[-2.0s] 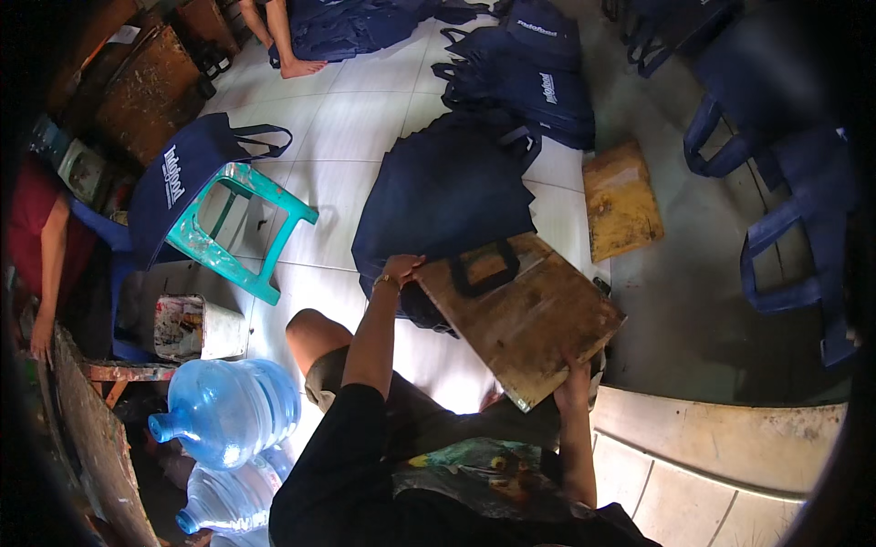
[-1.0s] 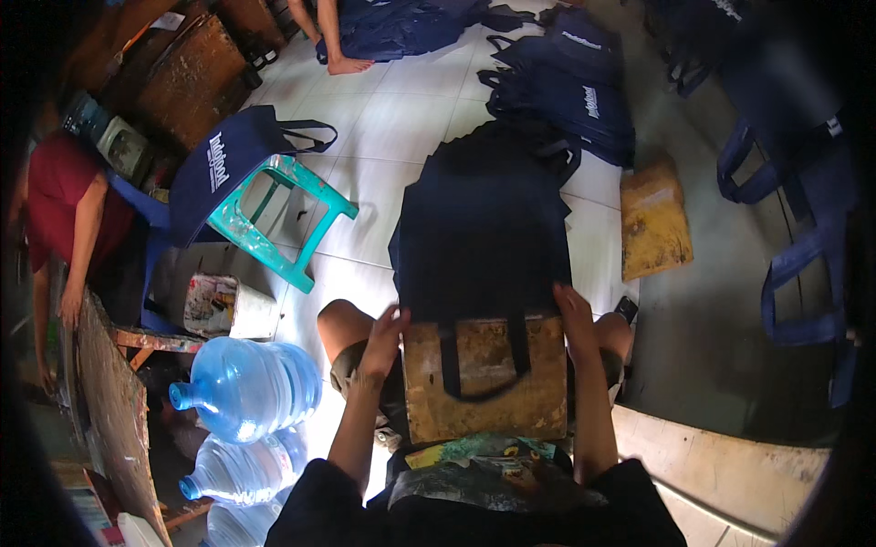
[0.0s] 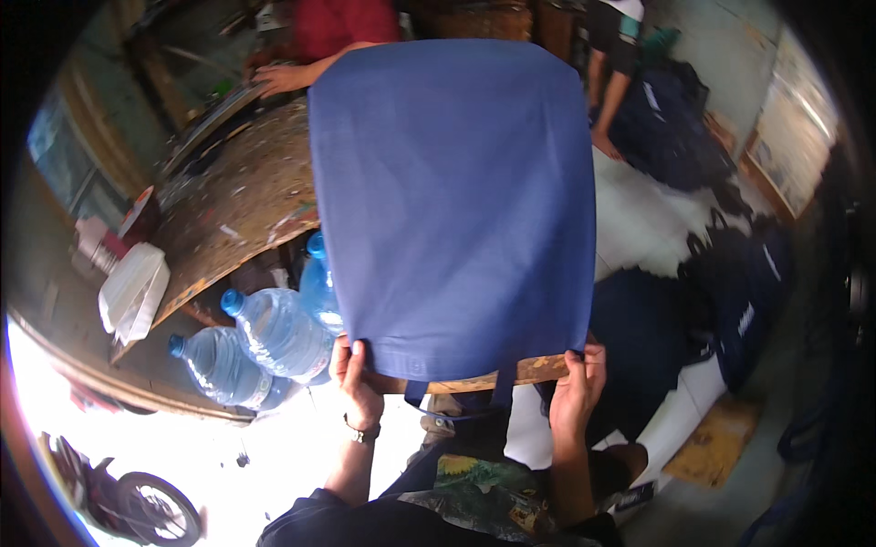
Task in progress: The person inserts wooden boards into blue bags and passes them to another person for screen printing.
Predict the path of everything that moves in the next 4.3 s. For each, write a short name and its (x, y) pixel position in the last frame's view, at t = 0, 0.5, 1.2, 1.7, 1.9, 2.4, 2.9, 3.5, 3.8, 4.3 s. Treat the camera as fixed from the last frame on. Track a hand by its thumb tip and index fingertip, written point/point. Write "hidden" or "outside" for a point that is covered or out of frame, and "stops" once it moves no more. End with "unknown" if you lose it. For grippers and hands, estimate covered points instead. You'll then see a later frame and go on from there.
dark stained wooden board: (479, 379) (289, 376) (204, 331) (204, 320) (204, 320) (204, 320) hidden hidden hidden hidden
navy tote bag: (454, 212) (238, 271) (182, 266) (189, 274) (189, 274) (189, 274) (189, 274) hidden hidden hidden
yellow wooden board: hidden hidden hidden (208, 132) (279, 157) (481, 295) (577, 484) (529, 389) (503, 364) (503, 364)
navy tote bag with white logo: hidden hidden hidden hidden (246, 153) (346, 190) (584, 312) (427, 64) (369, 52) (411, 187)
worn orange-brown wooden board: (712, 440) (712, 440) (712, 440) (712, 440) (712, 440) (712, 440) (712, 440) (712, 440) (708, 411) (731, 266)
left hand: (357, 347)/(360, 339) (223, 369)/(214, 347) (187, 336)/(186, 318) (209, 384)/(208, 364) (205, 402)/(197, 385) (406, 456)/(428, 430) (465, 157)/(502, 177) outside outside (287, 154)/(296, 123)
right hand: (574, 354)/(574, 342) (416, 279)/(421, 272) (357, 332)/(330, 286) (278, 124)/(274, 142) (282, 130)/(279, 147) (521, 262)/(510, 247) (564, 482)/(577, 467) (562, 476)/(554, 471) (667, 446)/(668, 479) (706, 344)/(712, 336)

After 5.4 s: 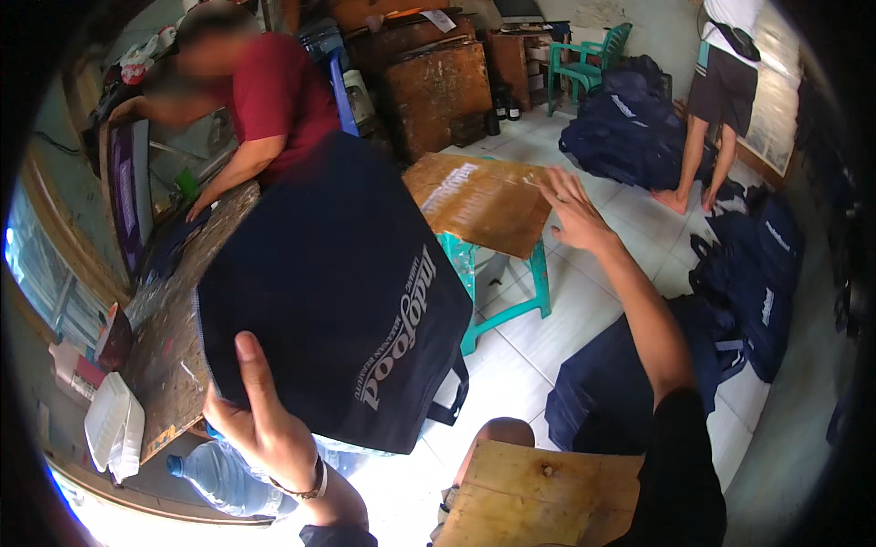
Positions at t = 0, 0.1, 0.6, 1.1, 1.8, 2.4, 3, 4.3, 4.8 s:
yellow wooden board: (541, 499) (541, 499) (541, 499) (541, 499) (566, 510) outside (604, 515) (636, 470) (594, 456)
navy tote bag with white logo: (335, 294) (287, 290) (432, 161) (450, 96) (472, 197) stops
worn orange-brown wooden board: (479, 201) (502, 213) stops
navy tote bag: hidden hidden hidden hidden (644, 388) (642, 397) (643, 388) (630, 355) (606, 345)
left hand: (244, 364)/(223, 336) (213, 346)/(185, 318) (294, 53)/(316, 44) (349, 65)/(371, 52) (508, 303)/(492, 274) (574, 455)/(573, 450) (576, 387)/(558, 385) (570, 383)/(567, 391) (549, 380)/(553, 382)
right hand: (556, 219)/(537, 182) (519, 229)/(517, 187) (550, 163)/(516, 193) (625, 95)/(593, 87) (642, 522)/(649, 511) unknown

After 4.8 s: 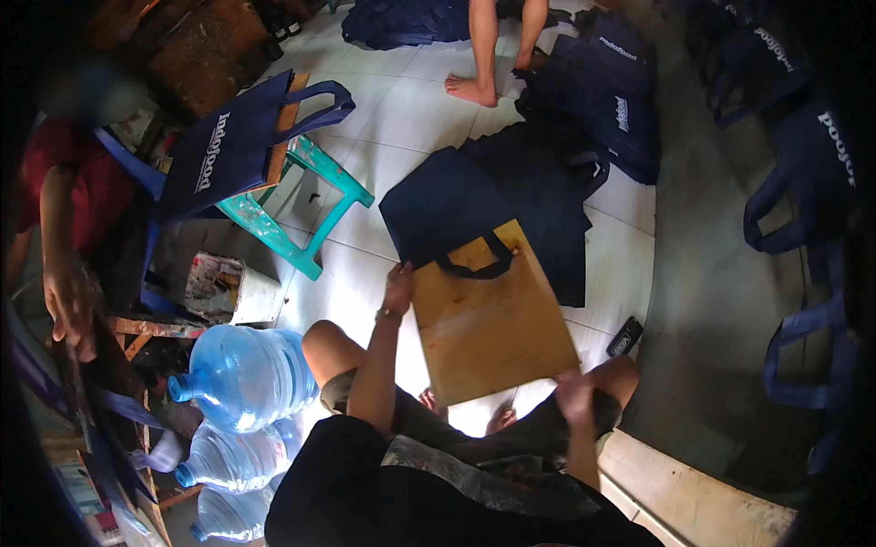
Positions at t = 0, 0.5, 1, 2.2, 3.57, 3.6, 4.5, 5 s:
dark stained wooden board: hidden (169, 419) (169, 419) hidden (550, 295) (549, 301) (578, 381) (578, 368)
navy tote bag: (103, 444) (103, 444) (103, 444) hidden (526, 122) (524, 129) (511, 284) (505, 283)
yellow wooden board: (486, 317) (476, 385) (478, 424) (178, 470) (154, 484) stops
navy tote bag: (445, 208) (496, 256) (473, 302) (113, 488) hidden hidden hidden hidden
left hand: (407, 261)/(414, 261) (411, 328)/(409, 325) (397, 411)/(401, 395) unknown
right hand: (559, 361)/(558, 346) (551, 315)/(548, 326) (554, 405)/(557, 396) (170, 307)/(168, 311) (589, 354)/(595, 321) (588, 357)/(597, 320) (577, 385)/(581, 365) (565, 377)/(567, 369)

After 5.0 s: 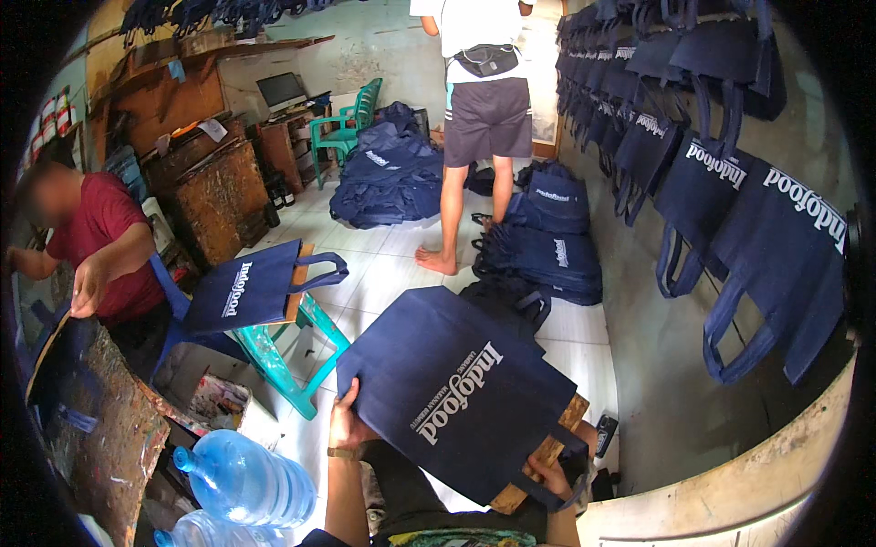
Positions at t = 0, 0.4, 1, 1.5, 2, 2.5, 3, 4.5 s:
dark stained wooden board: (543, 454) (543, 454) (547, 430) (542, 421) (548, 425) (544, 426) (547, 431) (522, 481)
navy tote bag: (454, 390) (451, 389) (371, 335) (361, 346) (393, 350) (433, 196) (433, 196) hidden
navy tote bag with white logo: (244, 287) (244, 287) (244, 287) (244, 287) (244, 287) (235, 298) (248, 288) (274, 280)
worn orange-brown wooden board: (297, 284) (297, 284) (297, 284) (297, 284) (297, 284) (294, 283) (293, 294) (229, 317)
navy tote bag: hidden hidden hidden hidden hidden hidden (441, 379) (469, 361)
left hand: (355, 381)/(363, 371) (346, 377)/(352, 367) (276, 320)/(281, 312) (354, 326)/(363, 327) (361, 306)/(372, 304) (302, 304)/(284, 290) (280, 294)/(275, 286) (476, 392)/(475, 398)
right hand: (531, 460)/(531, 455) (529, 460)/(528, 454) (608, 474)/(602, 465) (582, 457)/(580, 449) (582, 455)/(584, 448) (581, 459)/(582, 449) (580, 462)/(586, 451) (596, 499)/(598, 491)

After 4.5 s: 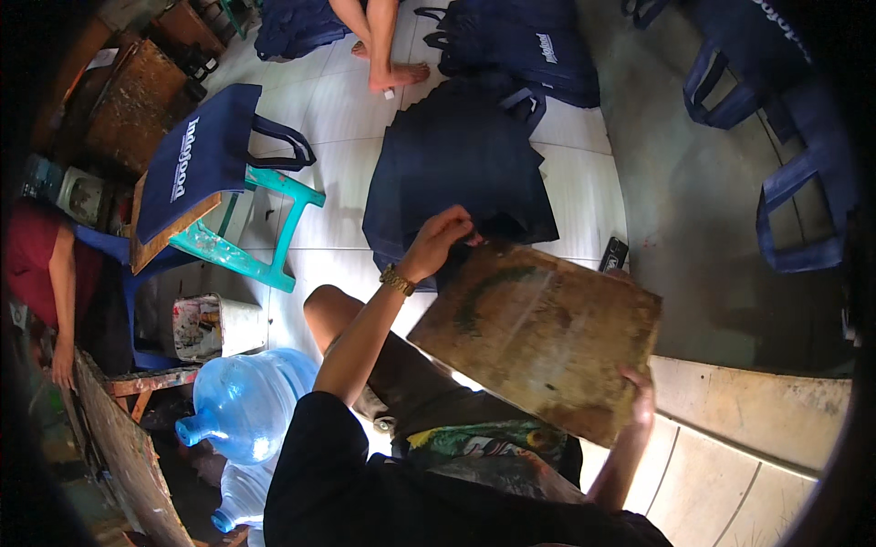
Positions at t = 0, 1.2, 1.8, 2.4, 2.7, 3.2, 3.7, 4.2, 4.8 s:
dark stained wooden board: (541, 335) (533, 284) (478, 322) (478, 400) (371, 459) outside outside stops
yellow wooden board: hidden hidden hidden hidden hidden hidden hidden (89, 463) (313, 329)
navy tote bag: hidden hidden hidden hidden hidden hidden hidden (89, 477) (120, 350)
navy tote bag: (458, 185) (450, 180) (447, 181) (447, 260) (226, 291) (157, 545) (136, 533) stops
left hand: (474, 228)/(473, 235) (414, 237)/(415, 240) (386, 241)/(390, 242) (398, 397)/(400, 391) (321, 465)/(305, 449) outside outside outside (304, 504)/(306, 492)
right hand: (626, 368)/(624, 352) (585, 320)/(584, 305) (569, 215)/(554, 220) (560, 355)/(557, 335) (467, 308)/(451, 265) (157, 433)/(148, 419) unknown

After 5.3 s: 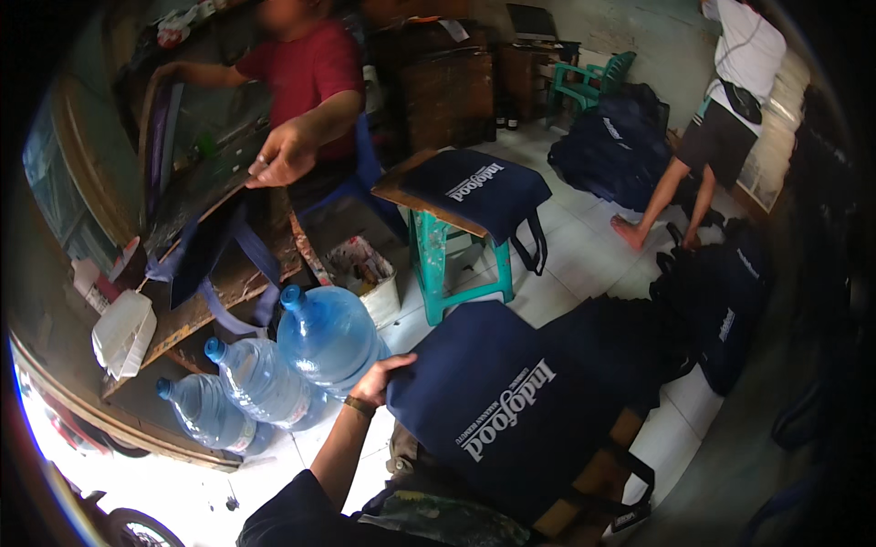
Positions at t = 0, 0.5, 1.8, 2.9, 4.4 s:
yellow wooden board: (595, 472) (586, 488) (591, 487) (590, 490) (597, 483)
navy tote bag: (500, 403) (514, 416) (527, 415) stops
left hand: (410, 356)/(422, 359) (435, 366)/(445, 367) (444, 361)/(460, 358) (446, 361)/(464, 360) (448, 375)/(454, 367)
right hand: (626, 446)/(621, 430) (599, 493)/(596, 478) (592, 486)/(594, 474) stops

